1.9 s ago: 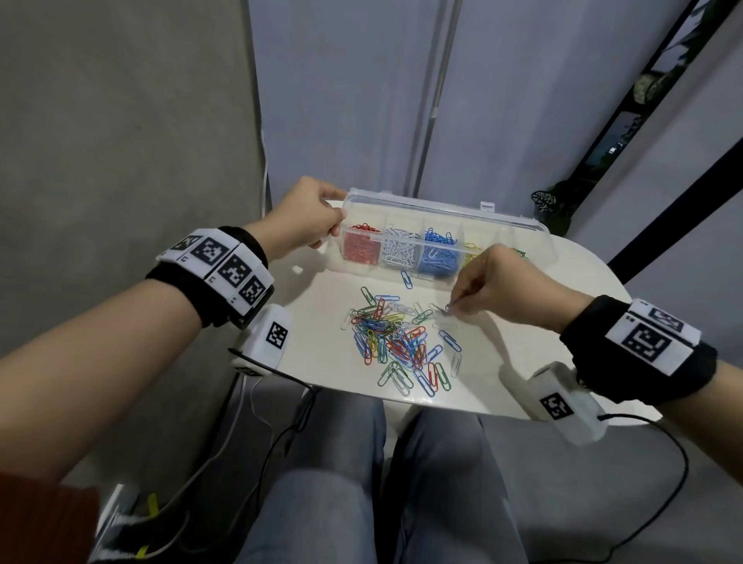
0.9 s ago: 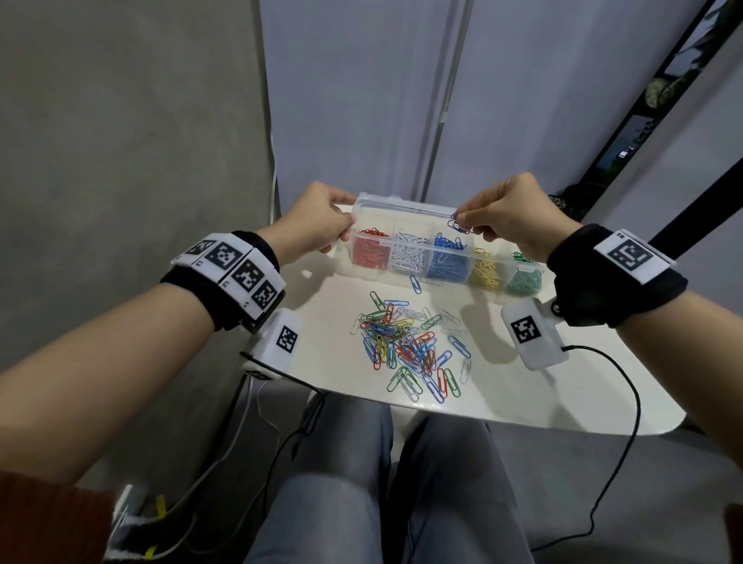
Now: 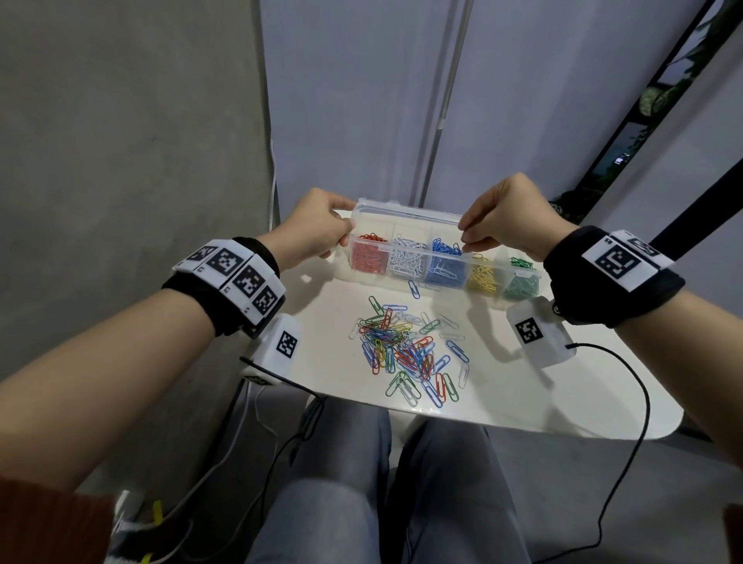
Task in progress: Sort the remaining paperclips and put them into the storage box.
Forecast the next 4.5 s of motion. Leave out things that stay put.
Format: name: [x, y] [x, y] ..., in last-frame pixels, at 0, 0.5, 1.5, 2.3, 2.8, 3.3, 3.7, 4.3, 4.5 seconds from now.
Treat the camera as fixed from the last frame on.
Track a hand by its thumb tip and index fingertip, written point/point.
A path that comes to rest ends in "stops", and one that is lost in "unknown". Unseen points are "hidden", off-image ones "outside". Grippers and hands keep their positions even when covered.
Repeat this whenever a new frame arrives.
right hand: [465, 241]/[463, 232] [440, 248]/[436, 253] [446, 257]/[443, 253] [433, 210]/[432, 209] [447, 250]/[444, 254] [458, 236]/[455, 229] [457, 249]/[447, 255] [460, 221]/[454, 225] [423, 214]/[420, 205]

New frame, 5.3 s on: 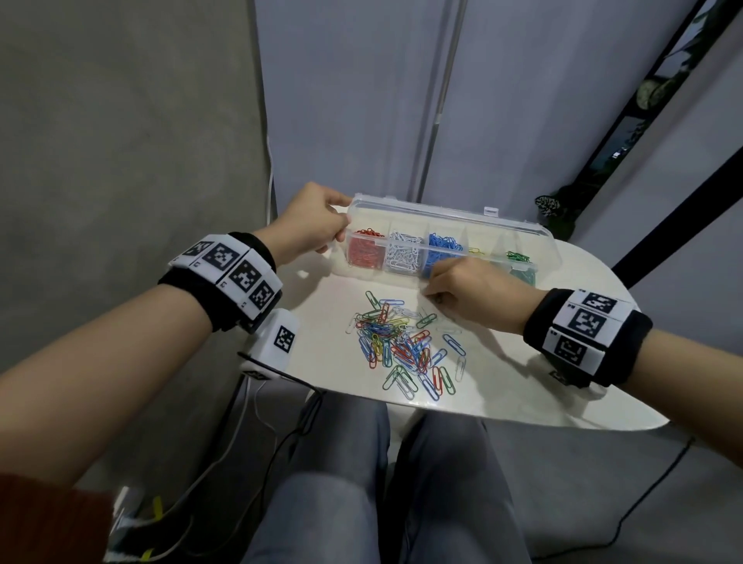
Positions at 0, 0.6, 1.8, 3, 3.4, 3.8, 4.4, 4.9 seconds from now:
blue paperclip: [454, 344] [454, 344] [453, 304] hidden hidden hidden hidden hidden
white paperclip: hidden hidden [446, 321] [446, 321] [443, 318] [440, 309] [413, 227] hidden
right hand: [436, 296]/[430, 303] [456, 323]/[455, 317] [470, 313]/[458, 298] [459, 304]/[458, 296] [438, 327]/[440, 316] [443, 308]/[447, 312] [411, 225]/[416, 221] [465, 371]/[450, 362]

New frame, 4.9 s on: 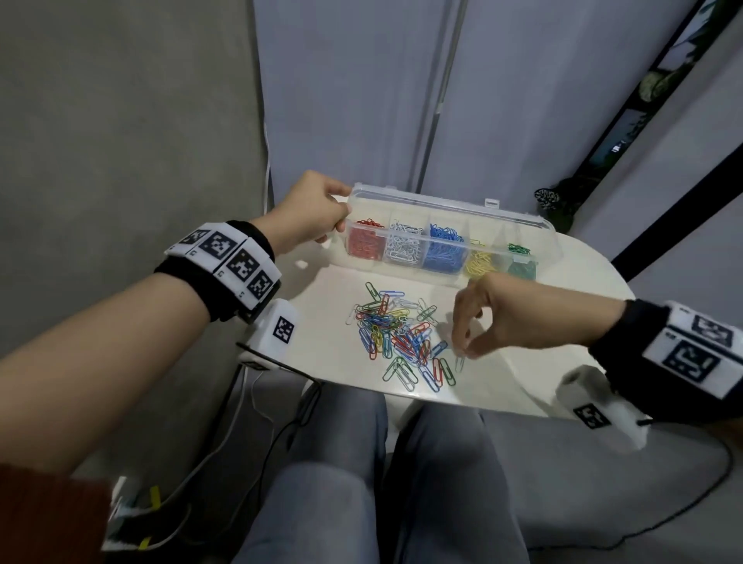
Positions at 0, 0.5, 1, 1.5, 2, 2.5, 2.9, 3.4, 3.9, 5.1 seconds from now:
white paperclip: hidden hidden hidden hidden hidden hidden [389, 299] [399, 298] [431, 214] hidden
right hand: [465, 362]/[451, 354] [453, 317]/[446, 326] [449, 304]/[457, 311] [442, 303]/[448, 307] [424, 204]/[428, 201] [407, 299]/[390, 294] [408, 297]/[381, 294] [416, 295]/[407, 300] [425, 197]/[432, 192] [405, 300]/[387, 297]

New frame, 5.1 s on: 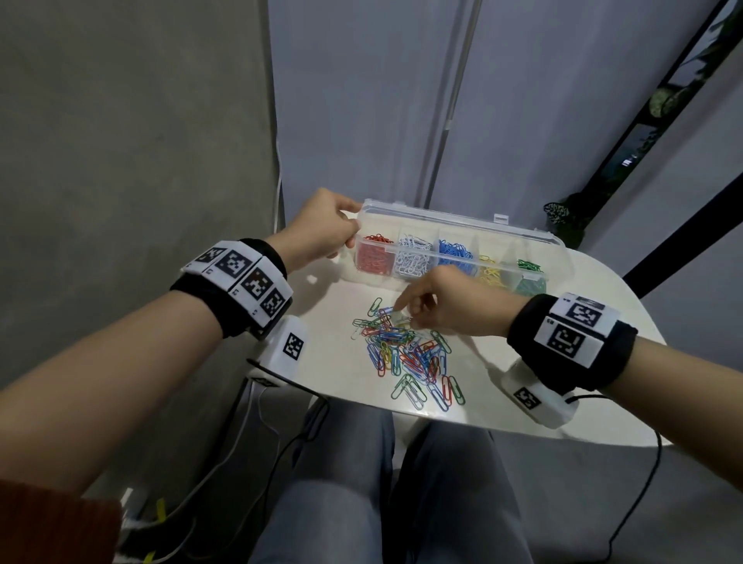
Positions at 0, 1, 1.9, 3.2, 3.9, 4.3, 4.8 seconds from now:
green paperclip: [456, 391] [456, 391] [456, 391] [456, 391] [456, 391] [457, 375] [457, 356]
right hand: [414, 316]/[396, 313] [421, 226]/[418, 211] [444, 332]/[439, 334] [470, 224]/[468, 218] [461, 373]/[460, 374] [449, 362]/[458, 341] [469, 356]/[466, 357]

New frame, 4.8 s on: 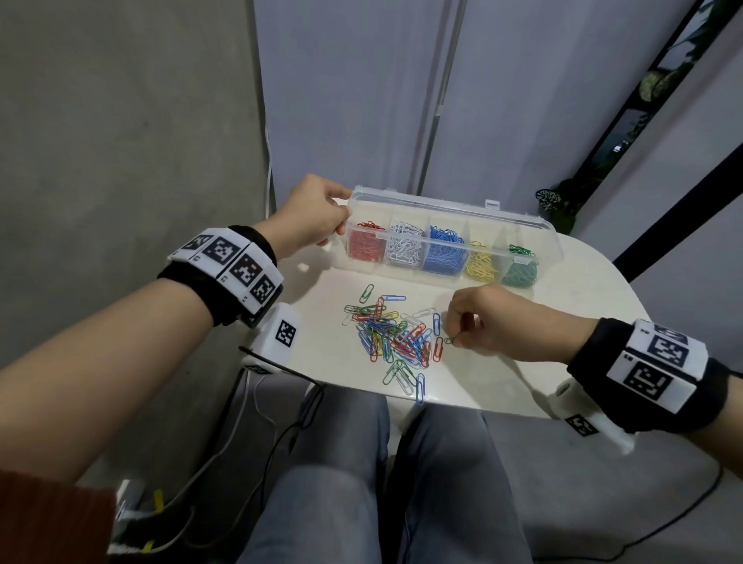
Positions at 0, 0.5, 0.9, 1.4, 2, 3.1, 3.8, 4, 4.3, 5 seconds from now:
green paperclip: [449, 341] [455, 276] [538, 219] hidden hidden hidden hidden hidden hidden hidden
blue paperclip: [394, 298] [394, 298] [394, 298] [394, 298] [394, 298] [392, 296] [446, 226] hidden hidden hidden
blue paperclip: hidden hidden hidden hidden hidden hidden hidden hidden [434, 323] [438, 298]
right hand: [461, 340]/[458, 341] [452, 277]/[445, 264] [533, 213]/[535, 205] [427, 379]/[411, 376] [428, 347]/[421, 355] [406, 293]/[392, 284] [448, 228]/[451, 222] [452, 223]/[458, 207] [431, 324]/[450, 312] [444, 307]/[445, 307]

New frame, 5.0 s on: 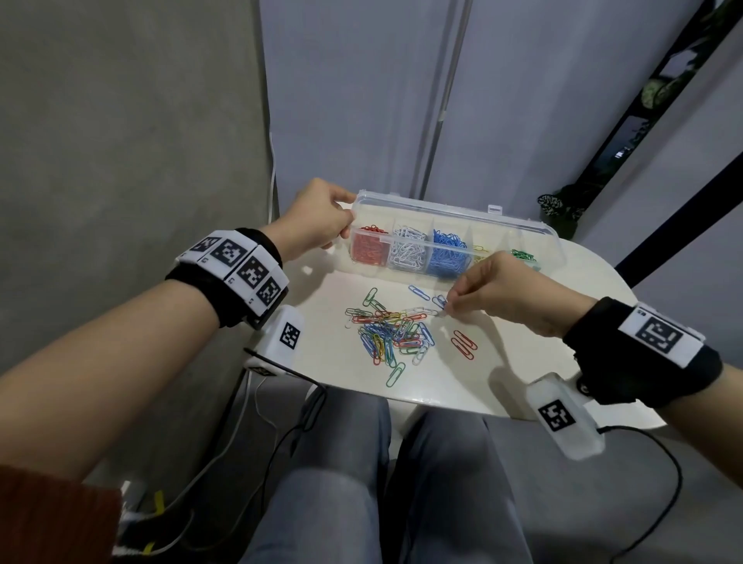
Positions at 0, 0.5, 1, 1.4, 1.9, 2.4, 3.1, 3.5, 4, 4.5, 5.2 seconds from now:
blue paperclip: [441, 302] [444, 290] [444, 297] [468, 215] hidden hidden hidden hidden hidden hidden hidden
blue paperclip: [419, 292] [419, 292] [419, 292] [419, 292] [419, 292] [419, 294] [422, 303] [420, 277] hidden hidden hidden
right hand: [447, 311]/[448, 311] [452, 303]/[443, 290] [455, 295]/[450, 295] [478, 209]/[478, 213] [429, 292]/[421, 287] [427, 297]/[428, 309] [435, 307]/[430, 311] [425, 283]/[426, 279] [436, 296]/[434, 301] [465, 319]/[460, 318] [448, 289]/[445, 297]

